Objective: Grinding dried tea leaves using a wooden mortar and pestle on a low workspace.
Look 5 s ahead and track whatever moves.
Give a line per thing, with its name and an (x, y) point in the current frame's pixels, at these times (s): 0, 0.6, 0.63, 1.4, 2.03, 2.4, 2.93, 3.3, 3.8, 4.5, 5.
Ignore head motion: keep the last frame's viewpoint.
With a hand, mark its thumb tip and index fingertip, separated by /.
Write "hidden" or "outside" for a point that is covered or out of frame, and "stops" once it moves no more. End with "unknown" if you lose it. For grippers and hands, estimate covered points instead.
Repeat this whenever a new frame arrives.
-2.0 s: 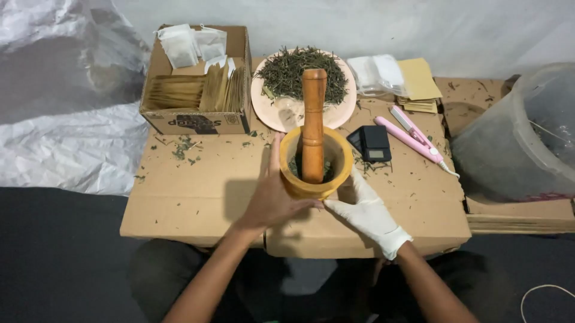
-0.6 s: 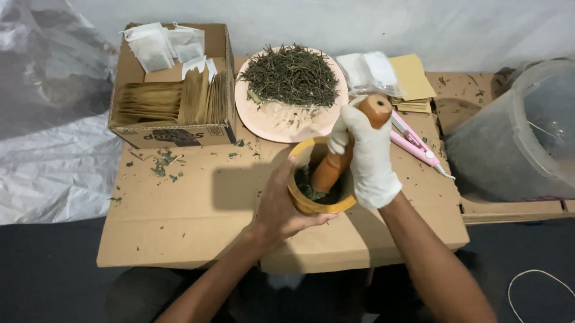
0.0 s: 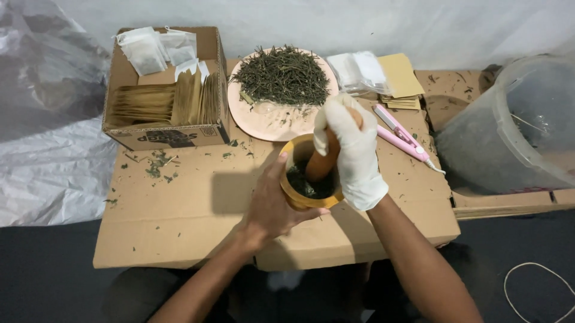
wooden pestle: (332, 148) (339, 150) (333, 148) (324, 150) (334, 154) (338, 148) (331, 148) (334, 155) (332, 165) (342, 157) (336, 155)
left hand: (328, 213)/(285, 149) (324, 214)/(304, 127) (324, 216)/(304, 127) (325, 218)/(301, 128) stops
right hand: (323, 99)/(320, 128) (329, 100)/(324, 119) (326, 102)/(321, 120) (316, 105)/(308, 129) (344, 106)/(325, 129) (358, 97)/(331, 123) (311, 112)/(310, 132) (337, 104)/(328, 139) (325, 136)/(317, 150) (371, 101)/(347, 126) (347, 101)/(325, 128)

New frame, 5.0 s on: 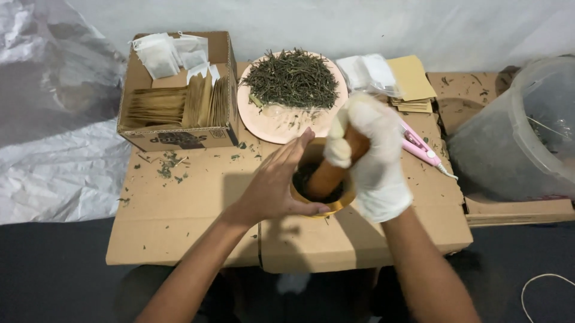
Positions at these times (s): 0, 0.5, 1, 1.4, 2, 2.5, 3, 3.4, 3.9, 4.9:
wooden pestle: (342, 157) (348, 152) (348, 159) (350, 167) (338, 162) (338, 159) (322, 153) (348, 154) (353, 155) (337, 147)
left hand: (327, 216)/(307, 131) (328, 216)/(307, 130) (329, 217)/(309, 131) (326, 220)/(312, 133) (327, 217)/(308, 134) (328, 216)/(310, 133) (329, 221)/(313, 150) (328, 221)/(310, 136) (328, 222)/(311, 134) (326, 220)/(309, 140)
right hand: (354, 103)/(332, 129) (359, 102)/(339, 124) (327, 128)/(323, 145) (341, 132)/(333, 154) (343, 115)/(326, 140) (345, 108)/(326, 136) (310, 102)/(306, 123) (353, 100)/(334, 126) (364, 119)/(344, 133) (334, 101)/(329, 126)

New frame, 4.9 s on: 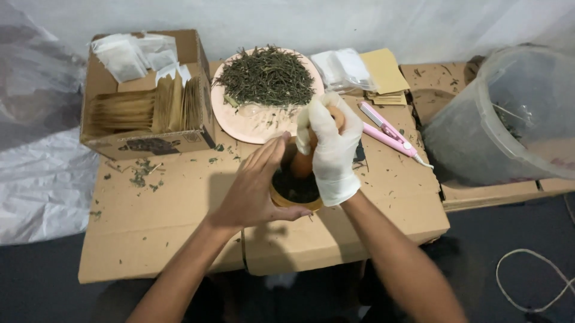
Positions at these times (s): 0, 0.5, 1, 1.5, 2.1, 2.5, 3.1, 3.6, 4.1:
wooden pestle: (314, 145) (318, 169) (313, 161) (311, 155) (301, 147) (320, 152) (314, 165) (306, 156) (317, 148)
left hand: (309, 218)/(287, 138) (308, 219)/(288, 137) (308, 220)/(286, 134) (309, 222)/(283, 135) (310, 224)/(295, 139) (298, 196)/(270, 123) (301, 224)/(290, 122) (307, 219)/(284, 130) (305, 218)/(275, 125)
right hand: (309, 98)/(305, 124) (327, 95)/(316, 121) (301, 114)/(297, 147) (293, 108)/(299, 129) (274, 105)/(279, 112) (293, 117)/(298, 122) (282, 132)/(290, 150) (280, 123)/(284, 131) (313, 95)/(305, 120)

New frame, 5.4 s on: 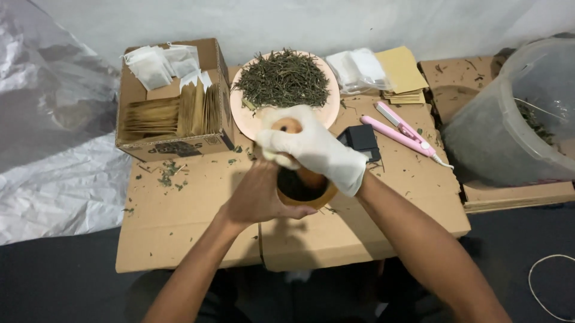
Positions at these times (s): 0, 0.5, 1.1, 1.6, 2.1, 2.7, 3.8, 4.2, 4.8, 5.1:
wooden pestle: (300, 156) (319, 160) (329, 154) (335, 155) (331, 154) (326, 147) (325, 157) (330, 152) (313, 164) (326, 153)
left hand: (314, 218)/(300, 162) (315, 218)/(285, 128) (317, 217)/(284, 130) (315, 215)/(285, 131) (315, 216)/(286, 131) stops
right hand: (258, 139)/(265, 146) (304, 125)/(307, 144) (321, 102)/(319, 118) (339, 99)/(325, 124) (333, 102)/(319, 127) (332, 87)/(317, 114) (323, 113)/(312, 138) (322, 105)/(322, 120) (287, 140)/(296, 151) (309, 116)/(308, 137)

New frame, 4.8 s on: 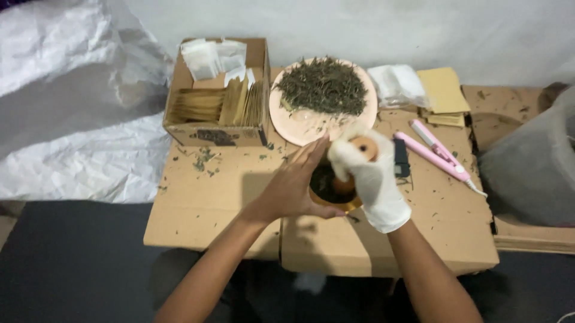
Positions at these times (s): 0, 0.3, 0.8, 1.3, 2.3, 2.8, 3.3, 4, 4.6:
wooden pestle: (351, 169) (369, 159) (362, 163) (363, 161) (355, 159) (358, 154) (360, 154) (344, 155) (354, 156)
right hand: (329, 142)/(335, 154) (358, 121)/(353, 141) (351, 130)/(349, 145) (354, 123)/(350, 143) (388, 104)/(363, 125) (380, 97)/(363, 117) (370, 96)/(359, 113) (352, 101)/(335, 121) (386, 99)/(363, 118)

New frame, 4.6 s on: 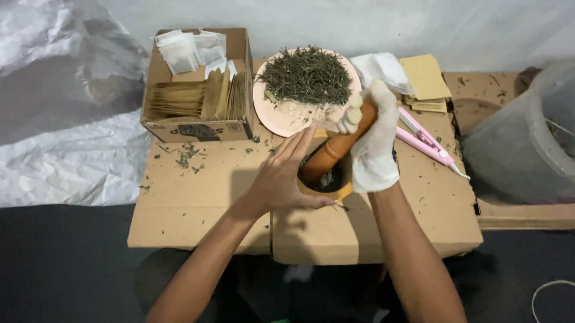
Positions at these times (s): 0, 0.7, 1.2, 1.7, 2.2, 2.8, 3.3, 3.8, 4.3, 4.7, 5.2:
wooden pestle: (341, 143) (336, 149) (340, 151) (343, 143) (337, 150) (336, 156) (342, 158) (352, 155) (338, 147) (341, 144) (350, 144)
right hand: (370, 83)/(348, 104) (336, 113)/(327, 135) (358, 104)/(342, 121) (360, 97)/(349, 113) (351, 93)/(332, 117) (334, 113)/(327, 135) (330, 133)/(326, 142) (341, 133)/(338, 142) (352, 89)/(334, 115) (371, 96)/(351, 114) (370, 96)/(355, 112)

